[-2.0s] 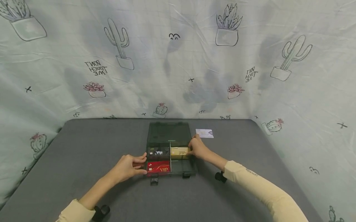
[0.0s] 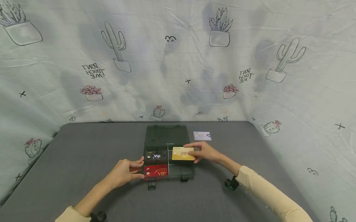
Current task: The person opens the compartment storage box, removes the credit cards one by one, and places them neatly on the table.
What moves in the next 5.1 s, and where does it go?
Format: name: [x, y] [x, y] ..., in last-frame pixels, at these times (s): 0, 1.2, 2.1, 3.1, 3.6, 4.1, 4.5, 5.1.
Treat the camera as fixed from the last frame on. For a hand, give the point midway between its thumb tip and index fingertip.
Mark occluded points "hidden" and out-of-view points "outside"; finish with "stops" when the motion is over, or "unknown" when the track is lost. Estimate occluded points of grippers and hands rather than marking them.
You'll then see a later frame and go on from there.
yellow card: [183, 154] [188, 156] [197, 154] [211, 152] [218, 147] [222, 142] [225, 140] [225, 139]
right hand: [184, 151] [189, 156] [199, 155] [213, 153] [220, 149] [225, 143] [227, 141] [227, 140]

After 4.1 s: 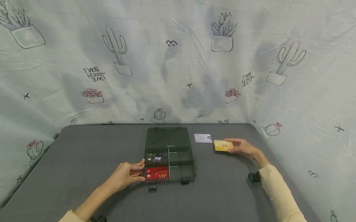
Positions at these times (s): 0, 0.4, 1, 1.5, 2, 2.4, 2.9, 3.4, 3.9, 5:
right hand: [226, 147] [228, 145] [228, 144] [227, 143] [229, 141] [230, 141] [228, 141] [228, 141] [229, 142] [233, 140]

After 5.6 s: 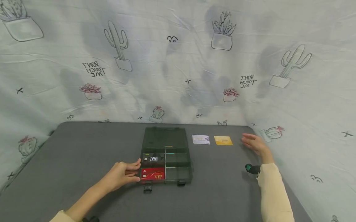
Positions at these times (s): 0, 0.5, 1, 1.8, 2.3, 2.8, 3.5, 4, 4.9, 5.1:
right hand: [242, 137] [228, 139] [200, 152] [161, 169] [159, 172] [157, 173] [159, 179] stops

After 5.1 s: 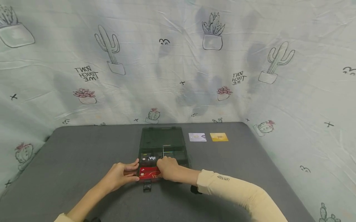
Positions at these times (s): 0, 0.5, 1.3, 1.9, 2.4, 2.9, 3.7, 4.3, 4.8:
red VIP card: [151, 173] [150, 173] [152, 170] [153, 170] [156, 167] [157, 171] [157, 169] [160, 169] [163, 167]
right hand: [157, 177] [156, 173] [154, 165] [156, 164] [159, 162] [158, 167] [159, 172] [163, 170] [165, 168]

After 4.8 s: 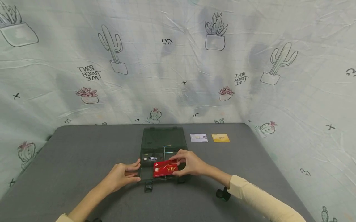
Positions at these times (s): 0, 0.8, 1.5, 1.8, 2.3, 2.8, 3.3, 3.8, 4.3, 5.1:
red VIP card: [166, 168] [177, 165] [189, 157] [197, 154] [205, 155] [209, 156] [208, 156] [206, 153] stops
right hand: [168, 169] [182, 164] [194, 158] [202, 155] [210, 155] [214, 157] [212, 155] [210, 153] [209, 151] [208, 155]

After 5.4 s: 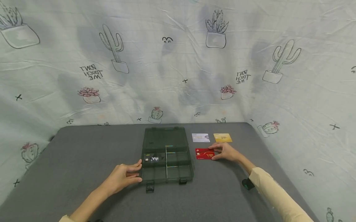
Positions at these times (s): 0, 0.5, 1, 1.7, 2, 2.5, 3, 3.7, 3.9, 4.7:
right hand: [209, 155] [209, 155] [209, 154] [210, 151] [213, 147] [211, 149] [198, 154] [178, 154] [172, 153] [161, 152]

